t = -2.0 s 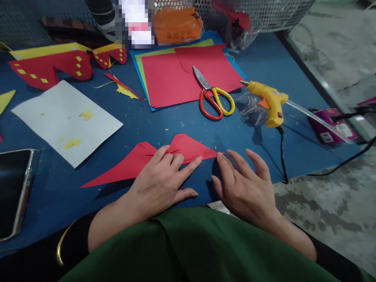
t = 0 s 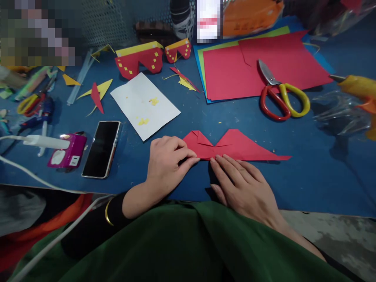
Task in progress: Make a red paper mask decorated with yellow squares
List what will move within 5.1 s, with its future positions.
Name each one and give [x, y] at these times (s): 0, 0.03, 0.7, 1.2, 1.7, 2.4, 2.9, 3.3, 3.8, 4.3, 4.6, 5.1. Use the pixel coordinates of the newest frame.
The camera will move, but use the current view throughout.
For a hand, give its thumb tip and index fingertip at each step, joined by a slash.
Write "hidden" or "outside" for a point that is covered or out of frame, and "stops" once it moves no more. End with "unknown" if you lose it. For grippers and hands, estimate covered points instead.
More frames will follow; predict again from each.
left hand: [198, 155]/[194, 157] [198, 155]/[194, 157] [193, 153]/[190, 159] [194, 154]/[189, 159] [194, 155]/[187, 160] [182, 154]/[177, 159] [183, 155]/[177, 159] [173, 154]/[167, 160] [164, 154]/[160, 159] [173, 170]/[178, 158] [183, 177]/[184, 157] [168, 178]/[165, 159]
right hand: [213, 180]/[212, 161] [212, 180]/[211, 160] [209, 181]/[208, 160] [202, 185]/[204, 160] [193, 185]/[198, 160] [196, 185]/[197, 160] [181, 184]/[185, 159] [183, 182]/[184, 159] [184, 180]/[184, 159] [185, 180]/[185, 160] [187, 180]/[185, 161] [189, 180]/[185, 160]

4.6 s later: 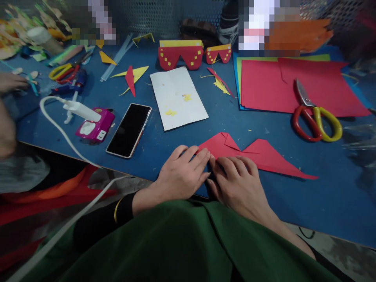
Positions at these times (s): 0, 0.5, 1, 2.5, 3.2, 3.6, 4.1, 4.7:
left hand: [208, 172]/[211, 153] [192, 170]/[191, 151] [210, 182]/[211, 156] [235, 194]/[237, 161] [236, 194]/[238, 161] [235, 192]/[238, 161] [222, 188]/[221, 157] [213, 186]/[209, 150]
right hand: [211, 176]/[210, 158] [212, 176]/[211, 156] [214, 176]/[213, 156] [233, 190]/[243, 163] [280, 190]/[310, 168] [238, 189]/[251, 164] [281, 192]/[299, 171] [280, 193]/[298, 172]

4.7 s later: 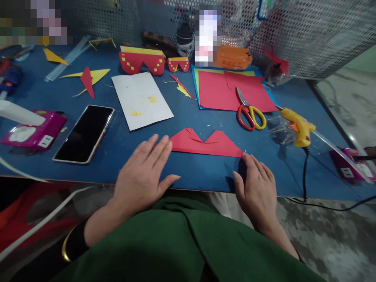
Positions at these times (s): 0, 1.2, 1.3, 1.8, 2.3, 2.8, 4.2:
left hand: [180, 177]/[174, 145] [201, 189]/[204, 158] [202, 189]/[204, 157] [200, 184]/[202, 158] stops
right hand: [234, 173]/[244, 154] [235, 170]/[246, 153] [241, 170]/[253, 154] [198, 178]/[204, 153] [252, 171]/[264, 153] [199, 180]/[204, 153] [237, 173]/[248, 154]

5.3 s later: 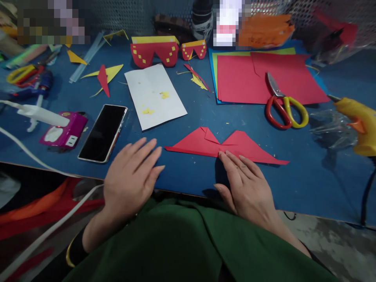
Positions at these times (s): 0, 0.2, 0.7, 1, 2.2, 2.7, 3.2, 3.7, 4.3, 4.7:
left hand: [167, 171]/[167, 153] [188, 166]/[189, 166] [192, 155]/[186, 159] [196, 124]/[201, 116] [219, 186]/[219, 157] [165, 160]/[163, 142] [212, 153]/[211, 155] [219, 152]/[213, 154] [217, 150]/[212, 153] [219, 148]/[214, 150]
right hand: [215, 181]/[221, 155] [215, 182]/[221, 155] [216, 181]/[221, 155] [215, 181]/[220, 155] [222, 182]/[227, 155] [229, 170]/[225, 156] [232, 158]/[227, 154] [229, 155]/[228, 149] [226, 150]/[226, 154] [227, 148]/[228, 154]

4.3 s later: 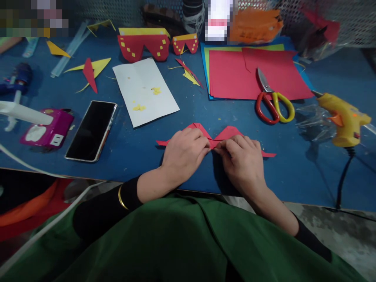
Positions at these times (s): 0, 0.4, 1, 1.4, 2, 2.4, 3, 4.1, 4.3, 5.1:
left hand: [209, 146]/[204, 149] [211, 144]/[206, 146] [211, 142]/[206, 144] [217, 159]/[213, 150] [221, 172]/[216, 148] [225, 178]/[219, 146] [226, 178]/[223, 146] [236, 188]/[226, 149] [238, 187]/[231, 149] [238, 186]/[235, 150]
right hand: [217, 145]/[218, 150] [218, 144]/[220, 150] [220, 143]/[220, 148] [221, 143]/[220, 149] [227, 145]/[225, 147] [226, 146]/[228, 149] [231, 147]/[234, 151] [242, 148]/[242, 151] [242, 148]/[243, 151] [253, 150]/[253, 152]

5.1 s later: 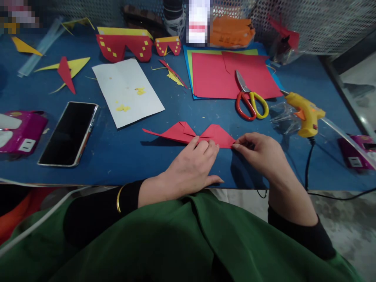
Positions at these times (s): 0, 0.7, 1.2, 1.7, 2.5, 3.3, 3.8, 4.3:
left hand: [223, 179]/[219, 146] [223, 178]/[220, 145] [223, 177]/[221, 145] [221, 175]/[220, 145] [220, 173]/[220, 144] [205, 170]/[204, 145] [193, 166]/[196, 145] [183, 139]/[181, 146]
right hand: [235, 145]/[235, 148] [241, 145]/[242, 148] [242, 146]/[243, 145] [246, 152]/[244, 138] [221, 171]/[235, 143] [208, 171]/[220, 145] [194, 168]/[197, 140] [191, 170]/[194, 143]

